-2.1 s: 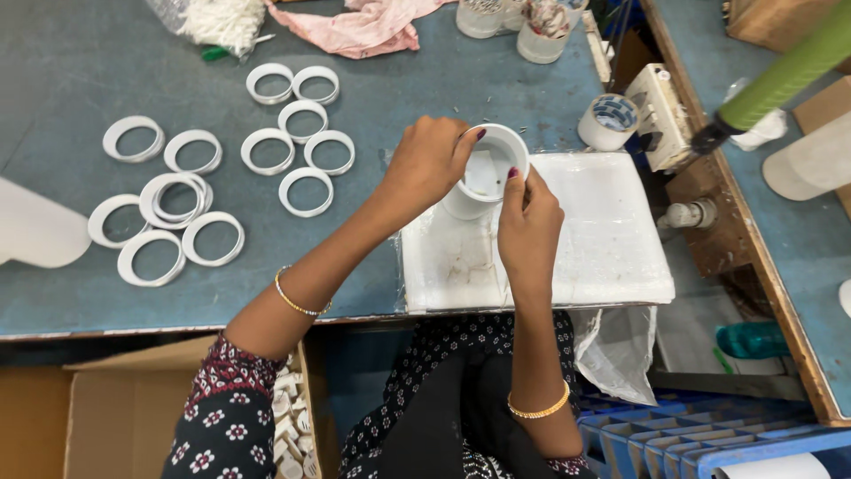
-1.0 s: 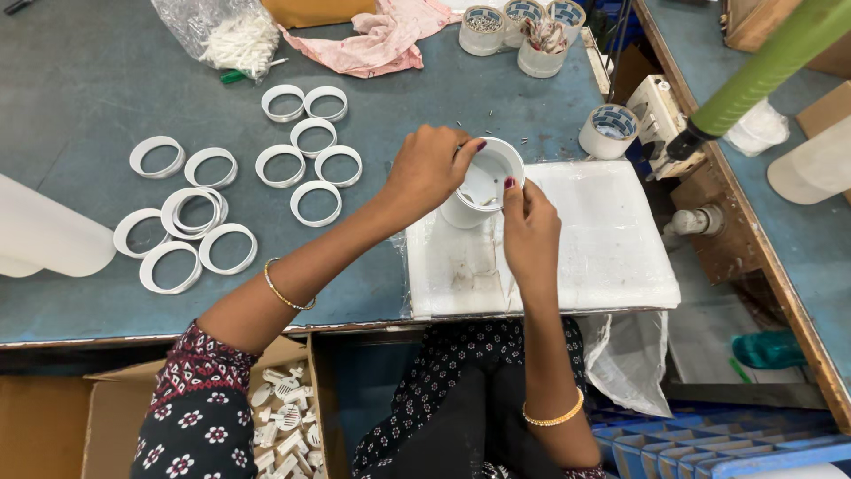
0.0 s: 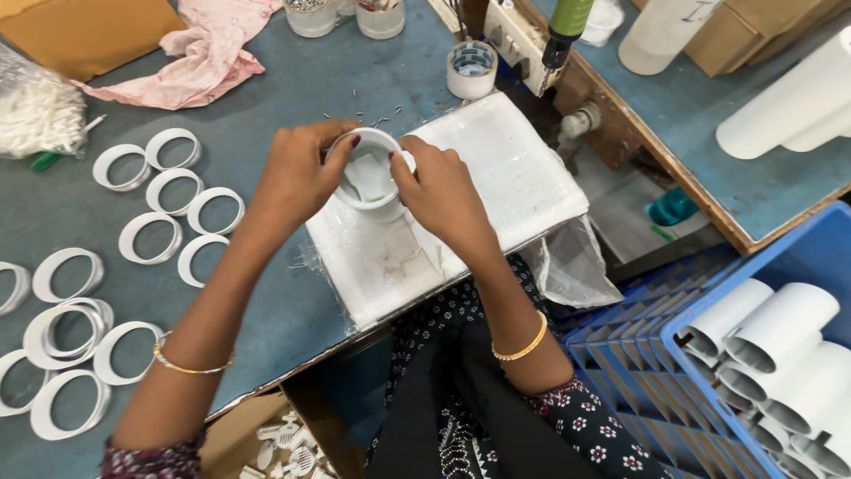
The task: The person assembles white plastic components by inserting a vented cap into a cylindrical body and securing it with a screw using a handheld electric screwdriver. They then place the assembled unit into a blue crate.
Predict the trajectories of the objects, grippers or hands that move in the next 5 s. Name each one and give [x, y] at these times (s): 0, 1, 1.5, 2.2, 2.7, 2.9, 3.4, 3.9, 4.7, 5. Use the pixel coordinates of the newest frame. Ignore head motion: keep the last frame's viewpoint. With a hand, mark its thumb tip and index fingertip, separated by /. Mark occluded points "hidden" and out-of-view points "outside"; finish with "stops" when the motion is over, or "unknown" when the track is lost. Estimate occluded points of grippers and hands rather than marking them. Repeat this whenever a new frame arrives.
white plastic cylindrical body: [372, 184] [392, 168] [377, 161] [372, 172] [371, 174] [374, 176] stops
white plastic ring: [366, 168] [391, 137] [369, 132] [352, 143] [357, 149] [362, 147] [366, 152] [364, 161] [366, 155] [373, 154]
left hand: [354, 139]/[362, 128] [360, 142]/[371, 141] [344, 118]/[337, 130] [339, 125]/[327, 131] [333, 154]/[339, 134] [343, 160]/[340, 134] [341, 135]/[345, 141] [338, 143]/[337, 147] [342, 163]/[346, 152] [350, 132]/[347, 142]
right hand: [395, 155]/[396, 150] [421, 119]/[432, 158] [395, 143]/[407, 131] [369, 115]/[388, 139] [375, 117]/[391, 139] [362, 118]/[393, 141] [397, 140]/[396, 147] [385, 137]/[383, 137] [390, 122]/[402, 152] [388, 159]/[399, 149]

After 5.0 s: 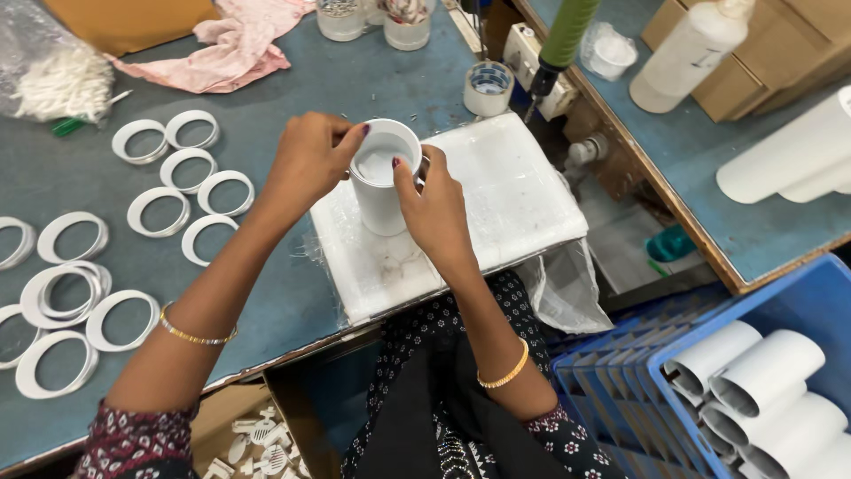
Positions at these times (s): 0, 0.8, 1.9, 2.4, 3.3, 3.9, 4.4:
white plastic cylindrical body: [384, 180] [389, 183] [403, 174] [400, 170] [401, 175] [405, 152] [374, 151]
white plastic ring: [384, 153] [390, 156] [412, 139] [402, 131] [406, 139] [414, 142] [373, 142]
left hand: [364, 129]/[359, 140] [362, 150]/[362, 157] [384, 132]/[377, 149] [374, 130]/[368, 147] [375, 135]/[373, 153] [391, 145]/[379, 124] [342, 125]/[350, 130]
right hand: [398, 159]/[410, 152] [416, 136]/[417, 147] [442, 135]/[445, 148] [427, 116]/[437, 134] [430, 117]/[433, 158] [426, 157]/[430, 124] [402, 139]/[391, 146]

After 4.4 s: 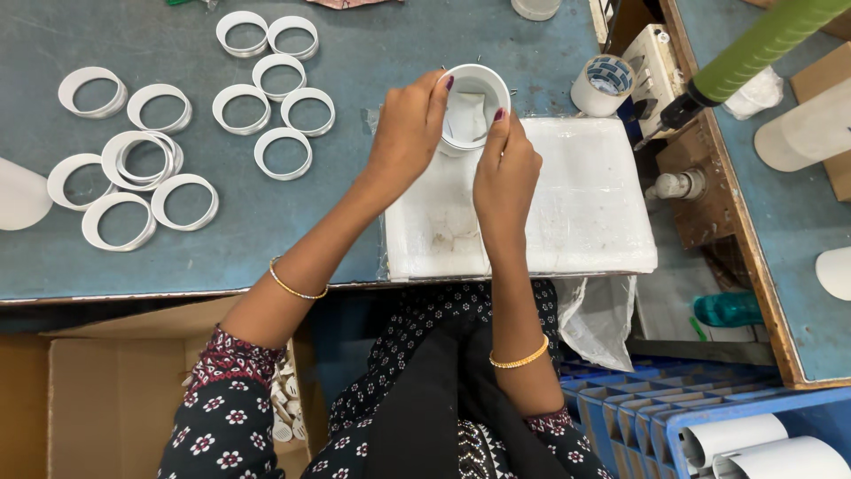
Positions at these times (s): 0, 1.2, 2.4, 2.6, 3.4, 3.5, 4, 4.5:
white plastic cylindrical body: [468, 116] [490, 92] [480, 102] [483, 100] [530, 232] [531, 234] [554, 189] [546, 184]
white plastic ring: [471, 106] [508, 63] [488, 86] [491, 88] [614, 211] [615, 213] [603, 181] [574, 179]
left hand: [447, 78]/[451, 86] [493, 35]/[482, 39] [468, 97]/[468, 54] [502, 142]/[466, 53] [518, 256]/[562, 198] [521, 251]/[562, 201] [533, 232]/[559, 144] [540, 232]/[550, 135]
right hand: [503, 112]/[485, 116] [532, 75]/[538, 64] [513, 53]/[529, 85] [500, 52]/[533, 94] [608, 188]/[609, 171] [605, 189]/[606, 173] [600, 172]/[621, 160] [588, 169]/[605, 163]

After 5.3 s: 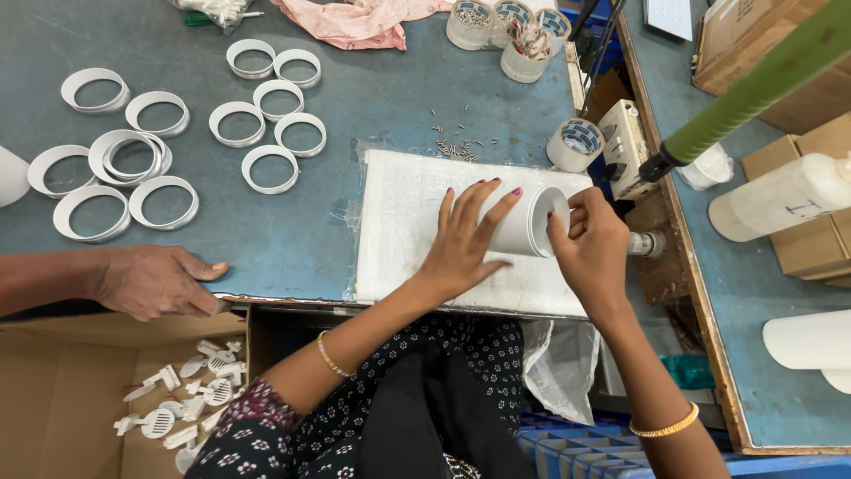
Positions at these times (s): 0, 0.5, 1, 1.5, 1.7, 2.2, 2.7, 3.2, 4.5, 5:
white plastic cylindrical body: [516, 222] [505, 225] [495, 226] [496, 218] [490, 235] [517, 213] [504, 222] [510, 236] [506, 218] [517, 228]
white plastic ring: [549, 222] [532, 238] [500, 228] [502, 217] [498, 239] [527, 213] [531, 220] [534, 238] [553, 211] [536, 226]
left hand: [510, 270]/[514, 193] [491, 269]/[507, 184] [476, 257]/[494, 187] [501, 260]/[486, 185] [478, 266]/[506, 198] [518, 249]/[516, 174] [486, 260]/[525, 175] [497, 268]/[530, 195] [522, 261]/[525, 183] [510, 257]/[537, 176]
right hand: [551, 216]/[567, 213] [540, 222]/[553, 211] [529, 223]/[542, 205] [520, 211]/[537, 199] [522, 229]/[531, 219] [542, 212]/[559, 203] [540, 210]/[548, 189] [544, 216]/[547, 207] [561, 207]/[574, 203] [553, 201]/[549, 194]

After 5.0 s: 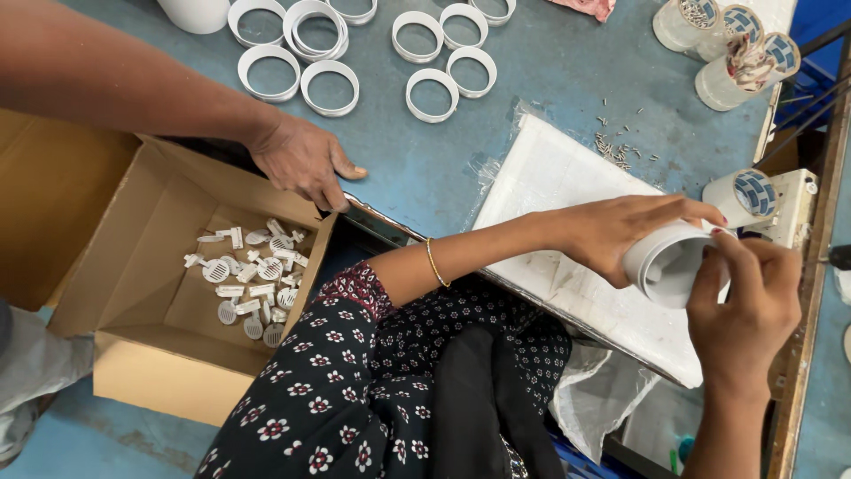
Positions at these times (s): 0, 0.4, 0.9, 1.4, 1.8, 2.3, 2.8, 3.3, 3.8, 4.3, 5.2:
white plastic cylindrical body: [658, 262] [682, 245] [616, 243] [659, 259] [646, 261] [643, 267] [638, 269] [630, 266] [639, 254] [623, 191] [587, 181]
white plastic ring: [682, 269] [717, 248] [682, 256] [704, 276] [682, 279] [678, 288] [675, 292] [687, 305] [713, 314] [646, 244] [631, 262]
left hand: [629, 285]/[718, 220] [668, 281]/[696, 200] [588, 265]/[698, 221] [625, 289]/[703, 224] [596, 285]/[692, 235] [589, 286]/[687, 242] [583, 282]/[683, 245] [598, 291]/[689, 259] [599, 279]/[693, 233] [582, 246]/[606, 164] [556, 244]/[576, 171]
right hand: [717, 253]/[721, 244] [735, 256]/[757, 257] [700, 242]/[715, 233] [713, 262]/[730, 259] [685, 273]/[720, 248] [636, 309]/[707, 248] [634, 324]/[674, 254] [649, 317]/[711, 275] [668, 354]/[727, 281] [647, 254]/[675, 224] [656, 292]/[631, 238]

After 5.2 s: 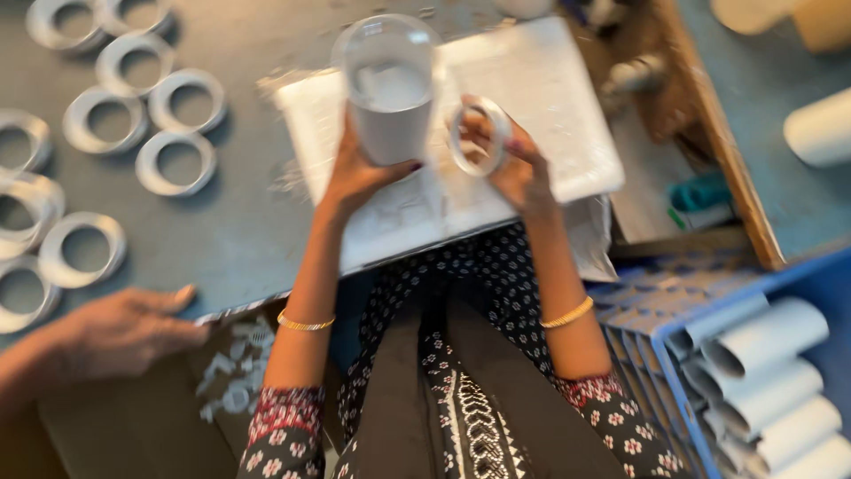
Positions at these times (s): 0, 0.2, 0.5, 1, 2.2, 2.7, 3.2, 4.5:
white plastic cylindrical body: [390, 90] [411, 79] [417, 79] [423, 75] [421, 64] [419, 62] [419, 62] [359, 112]
white plastic ring: [477, 136] [432, 220] [257, 166] [258, 135] [223, 117] [196, 118] [178, 121] hidden
left hand: [419, 168]/[374, 89] [427, 163]/[384, 83] [433, 161]/[382, 77] [437, 159]/[390, 73] [425, 165]/[379, 88] [415, 168]/[368, 95] [419, 168]/[375, 98] [269, 111]/[310, 95]
right hand: [517, 144]/[469, 105] [475, 206]/[382, 185] [257, 202]/[237, 122] [257, 167]/[258, 104] [246, 137]/[253, 127] [237, 154]/[209, 106] [260, 131]/[252, 124] [376, 217]/[386, 147]

